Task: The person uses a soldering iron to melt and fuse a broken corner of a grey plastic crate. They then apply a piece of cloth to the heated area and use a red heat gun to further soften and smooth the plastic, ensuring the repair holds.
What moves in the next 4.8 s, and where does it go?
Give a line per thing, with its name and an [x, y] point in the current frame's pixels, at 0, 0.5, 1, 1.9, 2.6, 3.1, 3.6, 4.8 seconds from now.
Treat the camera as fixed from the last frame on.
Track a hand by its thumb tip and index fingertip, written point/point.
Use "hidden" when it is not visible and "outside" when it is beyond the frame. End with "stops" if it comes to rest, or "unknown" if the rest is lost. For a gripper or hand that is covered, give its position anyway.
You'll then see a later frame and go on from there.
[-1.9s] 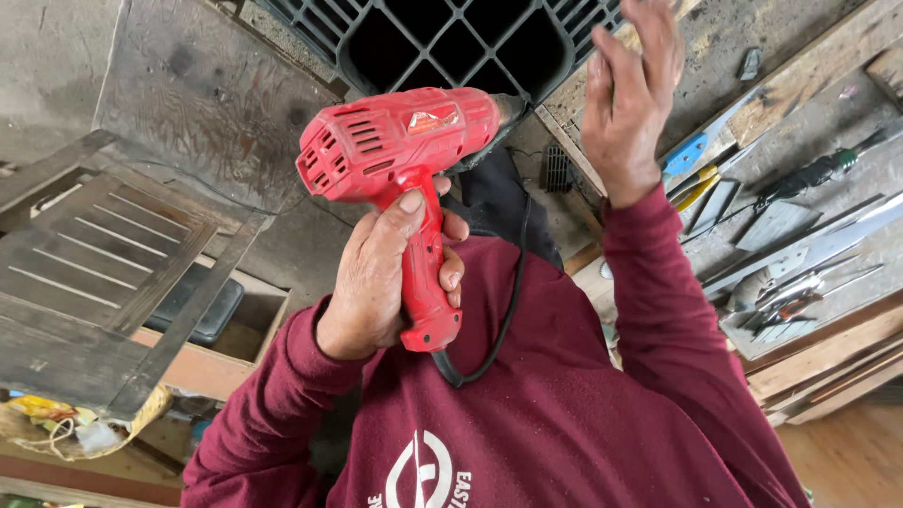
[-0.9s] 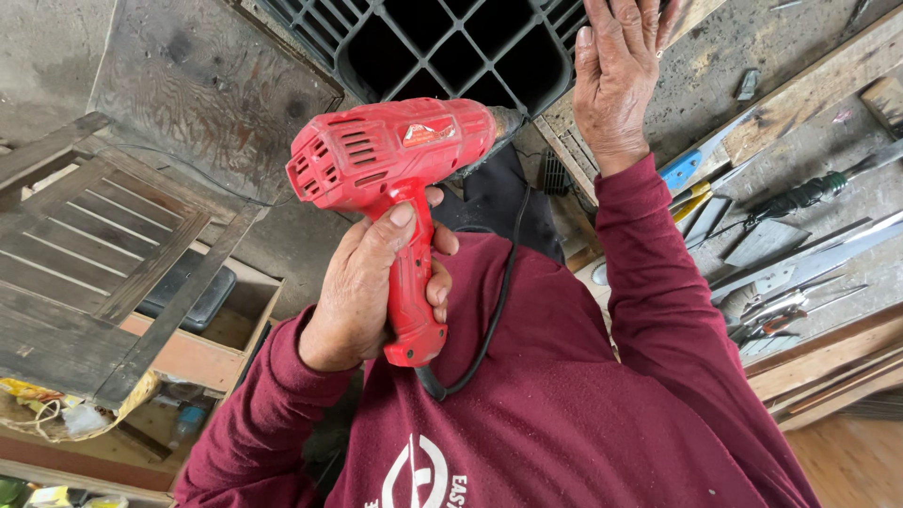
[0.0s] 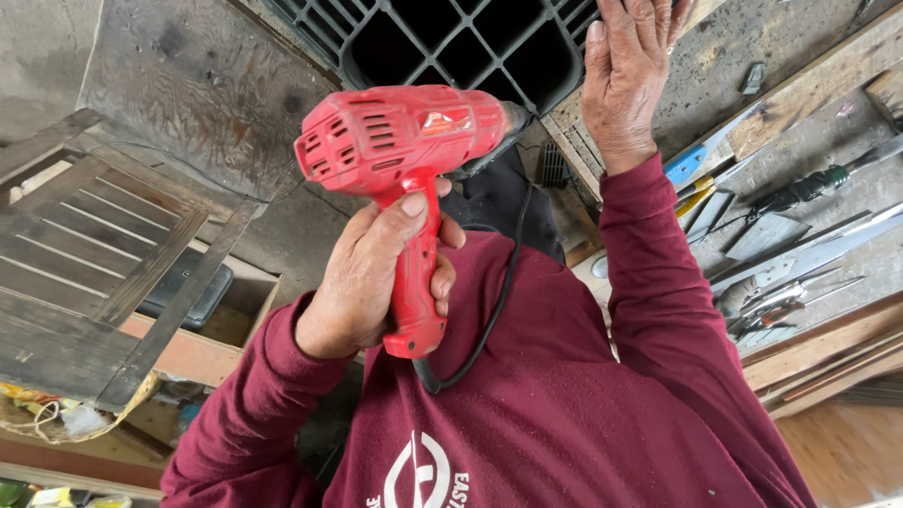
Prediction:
red heat gun: [409, 164] [425, 152] [434, 143] [477, 118] [495, 127] [491, 125] [488, 133] [411, 192]
left hand: [409, 197]/[444, 185] [433, 187]/[461, 183] [449, 180]/[471, 188] [508, 160]/[506, 187] [528, 171]/[524, 195] [523, 170]/[519, 195] [518, 179]/[514, 199] [429, 234]/[447, 223]
right hand: [597, 22]/outside [616, 26]/outside [624, 25]/outside [622, 35]/outside [625, 38]/outside [623, 33]/outside [625, 32]/outside [630, 45]/[637, 2]

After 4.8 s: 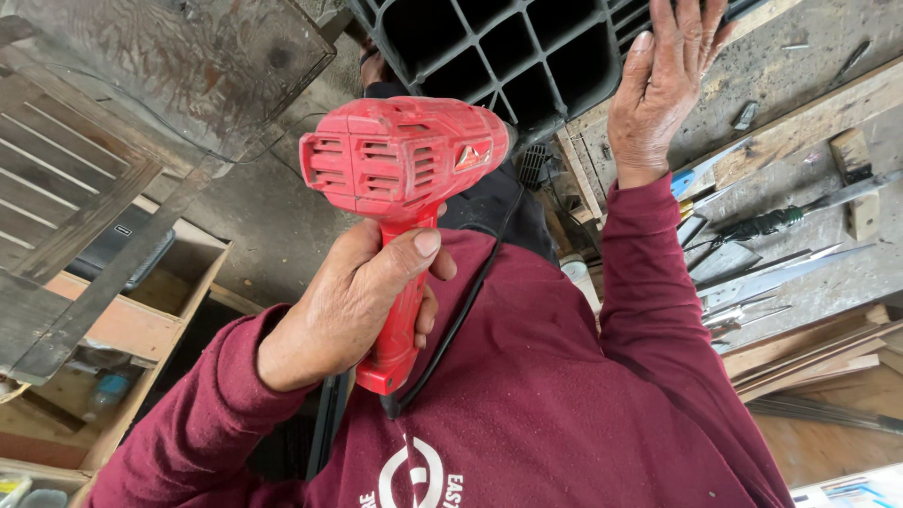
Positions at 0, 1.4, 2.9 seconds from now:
red heat gun: [406, 186] [406, 168] [416, 178]
left hand: [423, 234]/[442, 219] [421, 214]/[444, 204] [434, 222]/[454, 219]

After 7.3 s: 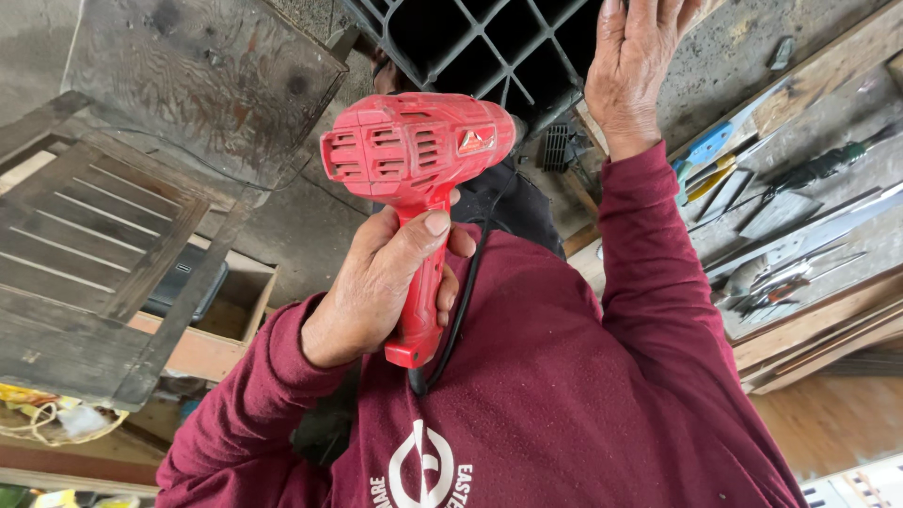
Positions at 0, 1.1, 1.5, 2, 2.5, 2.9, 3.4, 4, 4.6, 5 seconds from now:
red heat gun: [418, 176] [410, 182] [408, 181] [406, 183] [412, 169] [426, 175] [440, 157] [498, 143] [590, 141] [587, 162]
left hand: [432, 217]/[454, 201] [427, 222]/[450, 200] [426, 219]/[449, 201] [427, 222]/[449, 205] [433, 221]/[449, 233] [448, 229]/[453, 244] [464, 204]/[453, 239] [510, 183]/[489, 231] [587, 250]/[561, 152] [463, 313]/[454, 280]
right hand: outside outside outside outside outside [599, 2]/outside [589, 17]/outside [638, 90]/[655, 43] [606, 239]/[588, 178] [610, 245]/[591, 197]

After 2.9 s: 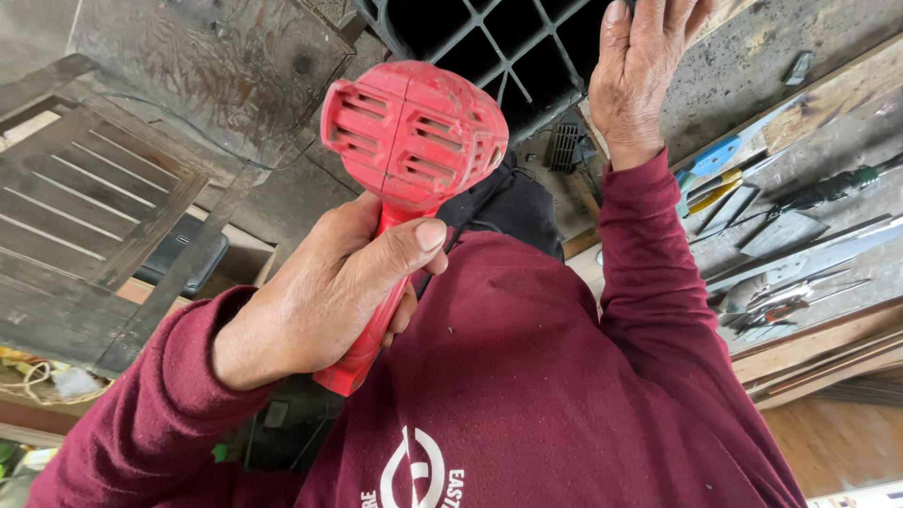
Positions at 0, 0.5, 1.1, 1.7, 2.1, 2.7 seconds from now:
red heat gun: [412, 169] [428, 152] [489, 145] [587, 152] [584, 172] [601, 168]
left hand: [427, 228]/[435, 242] [447, 205]/[435, 237] [496, 188]/[472, 234] [569, 264]/[557, 160] [416, 327]/[413, 290] [327, 483]/[307, 471]
right hand: [618, 6]/outside [606, 20]/outside [644, 104]/[666, 58] [592, 253]/[583, 189] [597, 258]/[584, 207] [619, 260]/[599, 206]

